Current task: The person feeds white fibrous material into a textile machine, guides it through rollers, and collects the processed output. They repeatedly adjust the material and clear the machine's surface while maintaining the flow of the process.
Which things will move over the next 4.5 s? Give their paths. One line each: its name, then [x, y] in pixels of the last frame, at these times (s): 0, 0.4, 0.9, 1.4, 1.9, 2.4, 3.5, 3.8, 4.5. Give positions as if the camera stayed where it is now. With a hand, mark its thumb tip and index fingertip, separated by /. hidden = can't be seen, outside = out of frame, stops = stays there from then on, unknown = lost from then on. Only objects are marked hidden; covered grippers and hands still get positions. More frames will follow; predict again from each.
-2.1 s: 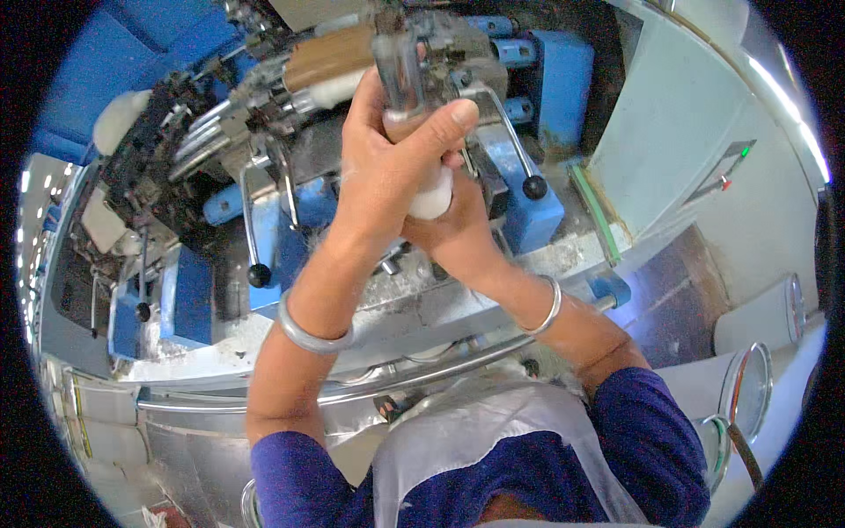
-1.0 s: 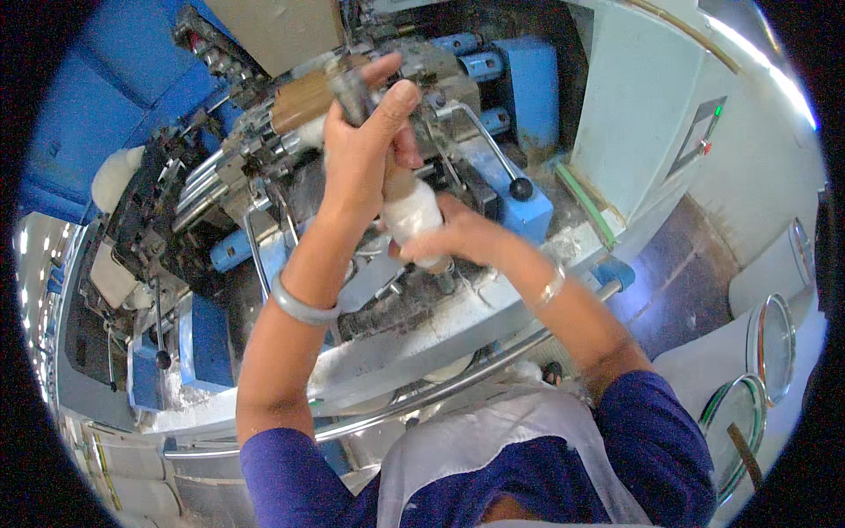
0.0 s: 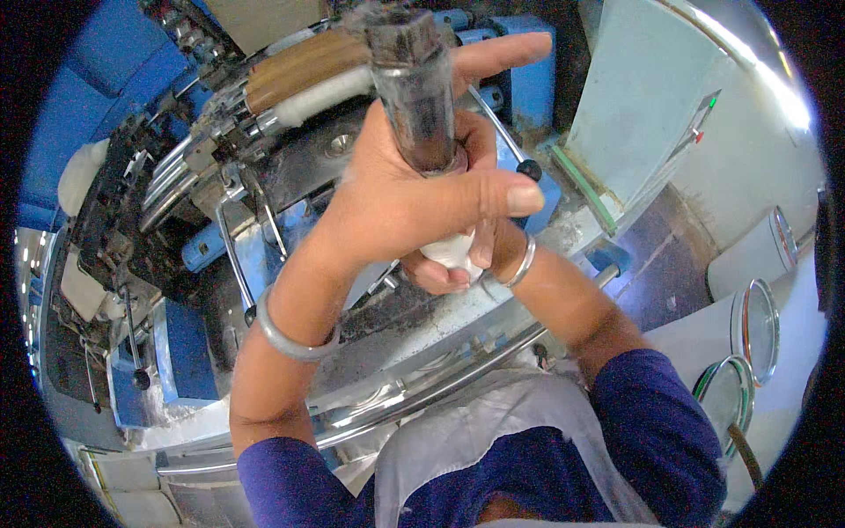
tan rubber roller with metal ends: [436, 198] [420, 165] [408, 176] [411, 187] [436, 200] [420, 189] [399, 192] [392, 203] [312, 168]
white cotton fibre sleeve: [449, 251] [437, 205] [435, 238] [439, 244] [448, 259] [446, 268] [427, 243] [424, 250] [363, 202]
left hand: [526, 198]/[485, 50] [487, 133]/[431, 50] [478, 135]/[432, 49] [485, 150]/[446, 53] [497, 231]/[502, 85] [492, 169]/[455, 71] [447, 141]/[448, 74] [437, 141]/[435, 77] [235, 61]/[303, 31]
right hand: [480, 277]/[419, 268] [380, 224]/[392, 153] [387, 250]/[384, 187] [418, 269]/[408, 260] [450, 284]/[420, 257] [378, 242]/[378, 175] [404, 265]/[398, 246] [395, 281]/[395, 261] [582, 282]/[569, 258]

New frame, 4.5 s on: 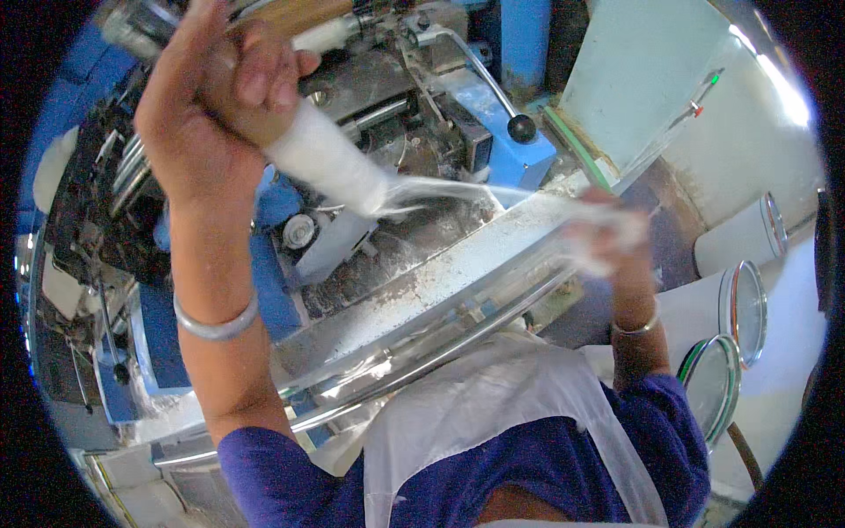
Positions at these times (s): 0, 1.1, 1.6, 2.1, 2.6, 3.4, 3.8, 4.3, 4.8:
tan rubber roller with metal ends: [271, 125] [350, 111] [365, 118] [374, 144] [346, 131] [409, 122] [457, 151] [371, 135] [368, 125]
white cotton fibre sleeve: [330, 161] [388, 169] [400, 171] [438, 206] [379, 173] [419, 172] [438, 218] [390, 200] [397, 195]
left hand: [180, 13]/outside [360, 16]/outside [411, 38]/outside [444, 88]/[390, 1] [379, 41]/[347, 3] [453, 64]/[430, 3] [507, 170]/[534, 87] [404, 56]/[398, 9] [405, 38]/[403, 17]
right hand: [578, 251]/[563, 225] [558, 324]/[539, 320] [488, 219]/[471, 153] [406, 216]/[385, 213] [355, 220]/[372, 181] [404, 190]/[415, 151] [436, 181]/[425, 160] [382, 242]/[380, 205] [361, 195]/[373, 190]

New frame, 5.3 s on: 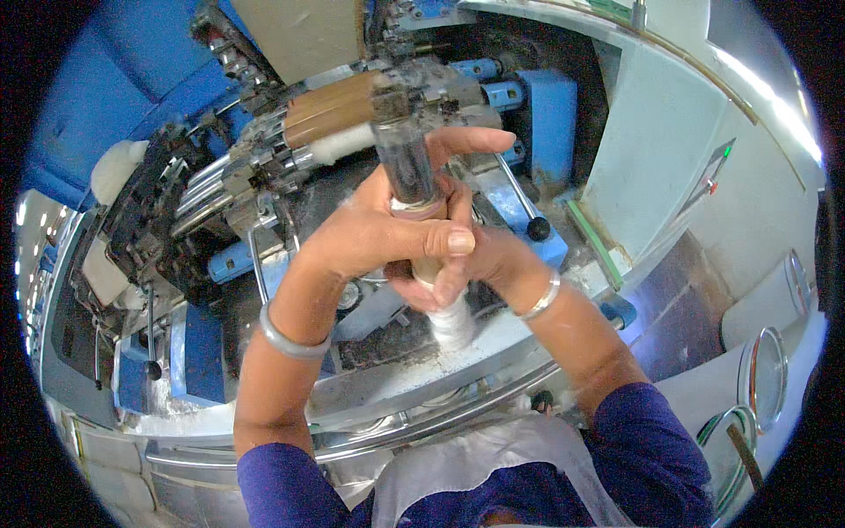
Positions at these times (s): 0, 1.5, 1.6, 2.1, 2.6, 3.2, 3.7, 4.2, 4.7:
tan rubber roller with metal ends: [426, 251] [420, 254] [418, 252] [434, 251] [417, 248] [349, 306] [349, 362] [377, 333] [387, 316]
white cotton fibre sleeve: [446, 313] [445, 309] [444, 306] [468, 336] [469, 340] [466, 359] [534, 381] hidden hidden
left hand: [475, 246]/[489, 143] [478, 198]/[445, 125] [470, 194]/[436, 125] [492, 201]/[479, 128] [426, 170]/[424, 117] [266, 244]/[234, 192] [267, 348]/[210, 314] [307, 317]/[274, 297] [343, 321]/[308, 288]
right hand: [430, 291]/[396, 270] [407, 325]/[421, 263] [407, 327]/[418, 257] [422, 329]/[410, 291] [426, 337]/[438, 249] [429, 344]/[437, 271] [535, 374]/[522, 363] [536, 397]/[524, 396] [529, 417]/[528, 412]

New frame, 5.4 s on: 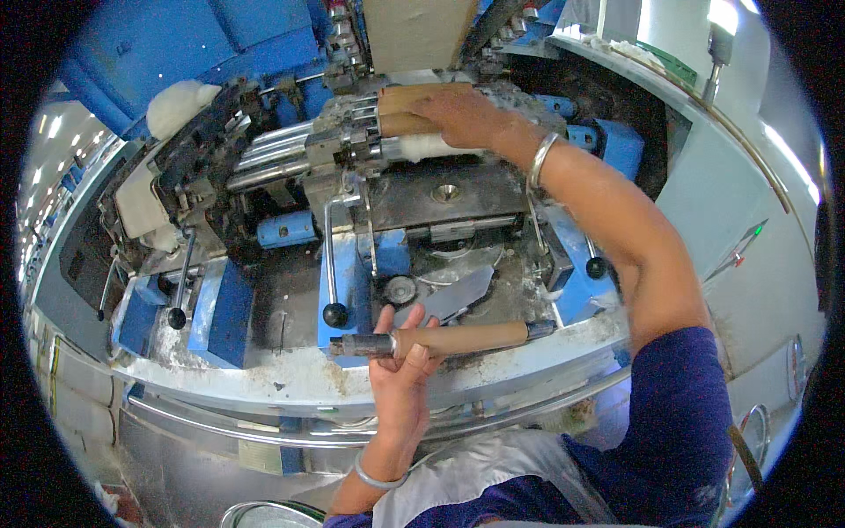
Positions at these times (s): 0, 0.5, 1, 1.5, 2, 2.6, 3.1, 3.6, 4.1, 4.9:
tan rubber roller with metal ends: [429, 121] [436, 75] [452, 206] [451, 241] [463, 243] stops
small thin metal cutting hook: [283, 330] [283, 330] [283, 330] [283, 330] [259, 281] [450, 323] [488, 160] [451, 135] hidden hidden
left hand: [424, 344]/[390, 310] [423, 352]/[428, 337] [420, 408]/[437, 383] [279, 344]/[266, 334] [269, 319]/[270, 323] [458, 373]/[456, 330] [400, 421]/[393, 420] stops
right hand: [439, 127]/[413, 107] [443, 91]/[419, 63] [486, 213]/[448, 185] [489, 255]/[455, 229] [487, 363]/[473, 342] [475, 308]/[461, 305] [484, 170]/[491, 183] [464, 142]/[468, 154] [452, 142]/[452, 133] [434, 146]/[415, 142]

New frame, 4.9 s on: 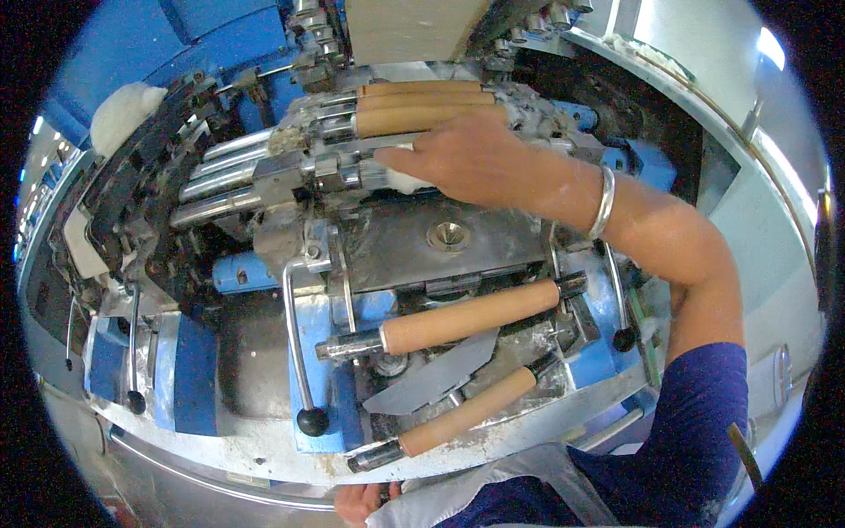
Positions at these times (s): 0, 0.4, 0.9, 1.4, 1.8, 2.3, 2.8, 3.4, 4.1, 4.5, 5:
right hand: [433, 172]/[407, 164] [449, 181]/[411, 168] [459, 191]/[428, 170] [516, 192]/[478, 170] [556, 187]/[534, 174] [445, 183]/[407, 166] [515, 195]/[488, 171] [578, 207]/[542, 179] [556, 190]/[535, 175] [528, 176]/[515, 168] [533, 177]/[520, 167]

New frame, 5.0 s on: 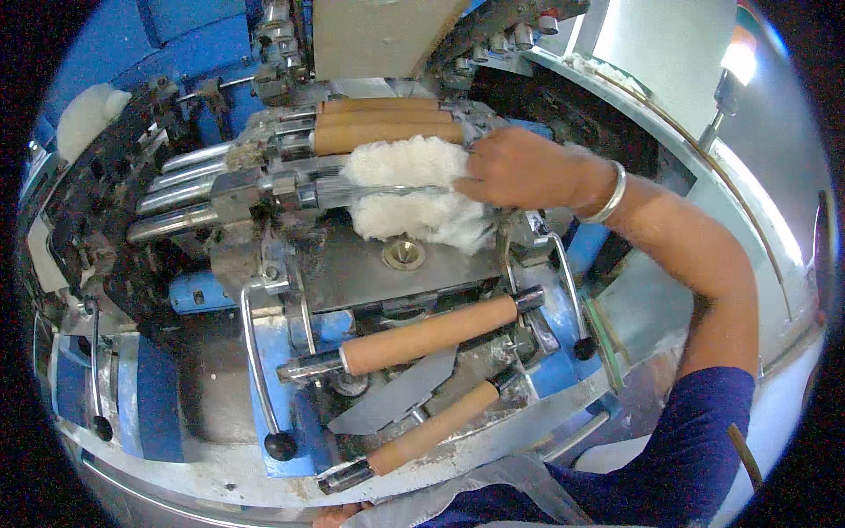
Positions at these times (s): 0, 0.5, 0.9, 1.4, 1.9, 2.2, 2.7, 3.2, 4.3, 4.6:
thick white cotton fibre wad: [415, 189] [415, 189] [415, 189] [415, 189] [415, 189] [415, 189] [405, 198] [393, 195] [381, 198] [381, 203]
right hand: [489, 195]/[476, 185] [516, 198]/[513, 190] [511, 188]/[511, 184] [254, 414]/[240, 407] [346, 256]/[387, 215] [439, 153]/[460, 135] [370, 184]/[381, 149] [393, 178]/[392, 148] [370, 170]/[390, 157] [374, 182]/[390, 157]

